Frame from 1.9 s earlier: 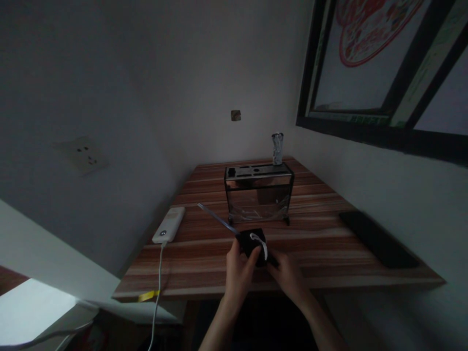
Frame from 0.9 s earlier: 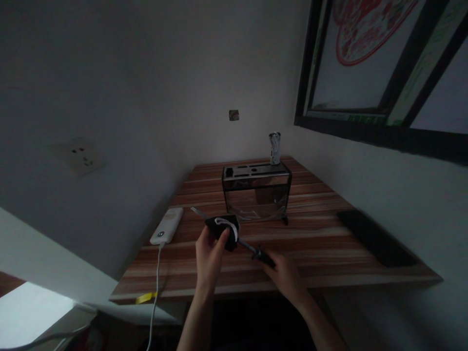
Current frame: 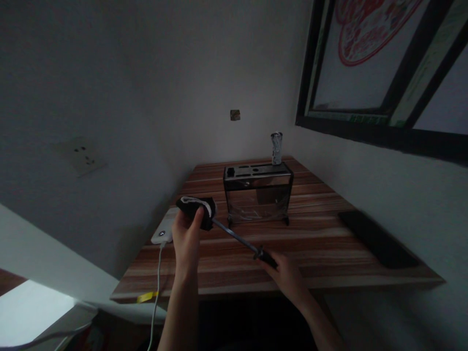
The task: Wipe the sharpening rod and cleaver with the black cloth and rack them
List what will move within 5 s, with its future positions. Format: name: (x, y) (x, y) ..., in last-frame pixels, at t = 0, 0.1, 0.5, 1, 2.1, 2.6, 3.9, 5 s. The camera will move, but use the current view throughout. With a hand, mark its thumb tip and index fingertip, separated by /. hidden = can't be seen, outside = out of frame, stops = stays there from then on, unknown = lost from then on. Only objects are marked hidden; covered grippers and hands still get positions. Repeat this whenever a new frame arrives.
folded black cloth with white edge: (197, 211) (198, 211) (220, 221) (254, 243) (248, 244) (228, 232) (220, 226) (252, 246)
left hand: (201, 209)/(199, 205) (202, 210)/(199, 206) (225, 222)/(222, 217) (258, 245)/(252, 235) (254, 244)/(249, 237) (232, 231)/(228, 225) (223, 226)/(220, 223) (258, 249)/(252, 239)

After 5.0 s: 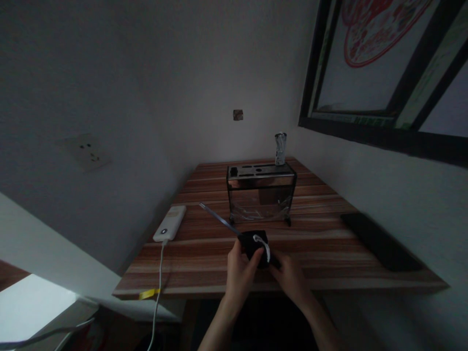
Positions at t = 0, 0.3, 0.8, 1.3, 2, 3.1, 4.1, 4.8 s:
folded black cloth with white edge: (254, 246) (248, 243) (219, 224) (198, 206) (222, 220) (253, 245) (209, 215) (209, 213)
left hand: (261, 249)/(254, 239) (253, 244)/(247, 236) (222, 223)/(218, 219) (200, 203)/(197, 202) (225, 219)/(222, 215) (259, 247)/(253, 239) (213, 214)/(210, 209) (212, 212)/(210, 208)

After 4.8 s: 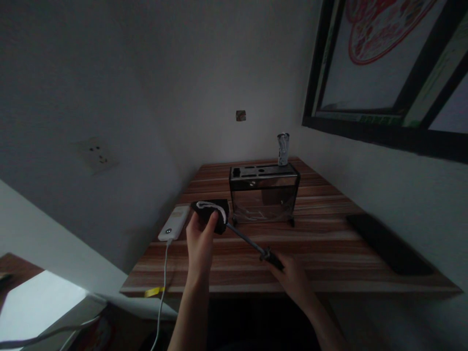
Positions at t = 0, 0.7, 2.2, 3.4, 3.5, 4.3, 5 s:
folded black cloth with white edge: (212, 214) (258, 244) (218, 222) (242, 236) (246, 240) (254, 247) (220, 224)
left hand: (215, 213)/(213, 209) (265, 247)/(258, 235) (220, 221)/(217, 217) (246, 235)/(242, 230) (252, 240)/(248, 235) (260, 249)/(253, 240) (224, 222)/(219, 217)

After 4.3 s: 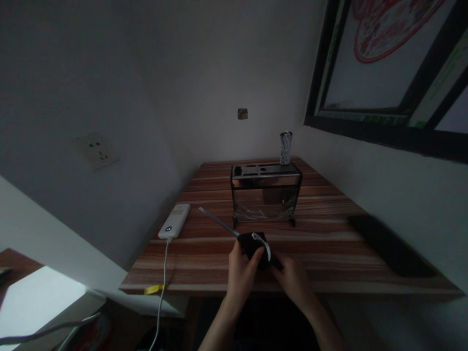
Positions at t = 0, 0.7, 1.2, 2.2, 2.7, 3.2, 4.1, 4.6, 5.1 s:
folded black cloth with white edge: (255, 247) (221, 223) (198, 210) (243, 235) (258, 246) (255, 247) (207, 210) (176, 201) (209, 222)
left hand: (261, 249)/(254, 239) (225, 221)/(220, 215) (200, 207)/(199, 204) (246, 234)/(243, 229) (264, 249)/(257, 239) (261, 249)/(255, 240) (211, 209)/(206, 204) (180, 198)/(181, 194) unknown

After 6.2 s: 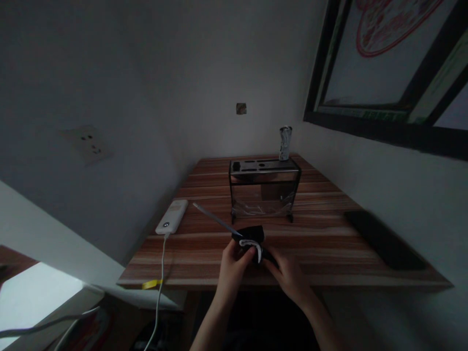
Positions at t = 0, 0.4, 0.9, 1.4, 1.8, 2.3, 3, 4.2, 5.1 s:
folded black cloth with white edge: (249, 241) (250, 243) (248, 245) (244, 240) (221, 226) (193, 211) (224, 227) (251, 243) (209, 216)
left hand: (254, 248)/(250, 239) (256, 249)/(252, 241) (255, 248)/(249, 240) (249, 242)/(245, 235) (224, 227)/(222, 223) (197, 208)/(196, 207) (228, 228)/(226, 224) (257, 244)/(251, 237) (212, 215)/(209, 212)

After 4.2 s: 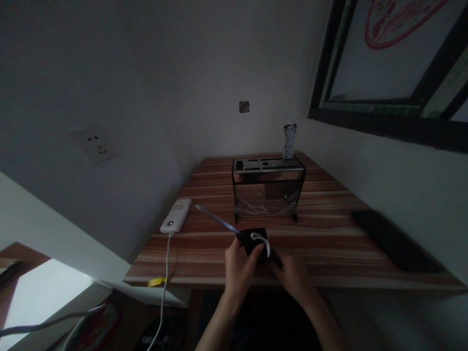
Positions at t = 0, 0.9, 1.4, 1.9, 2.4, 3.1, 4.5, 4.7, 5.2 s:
folded black cloth with white edge: (254, 243) (212, 216) (197, 211) (224, 224) (253, 242) (253, 243) (202, 207) (219, 213) (256, 239)
left hand: (260, 244)/(255, 237) (215, 214)/(212, 212) (200, 207)/(199, 207) (228, 223)/(226, 221) (261, 244)/(255, 235) (259, 244)/(254, 237) (208, 205)/(206, 204) (223, 212)/(220, 210) (261, 238)/(256, 232)

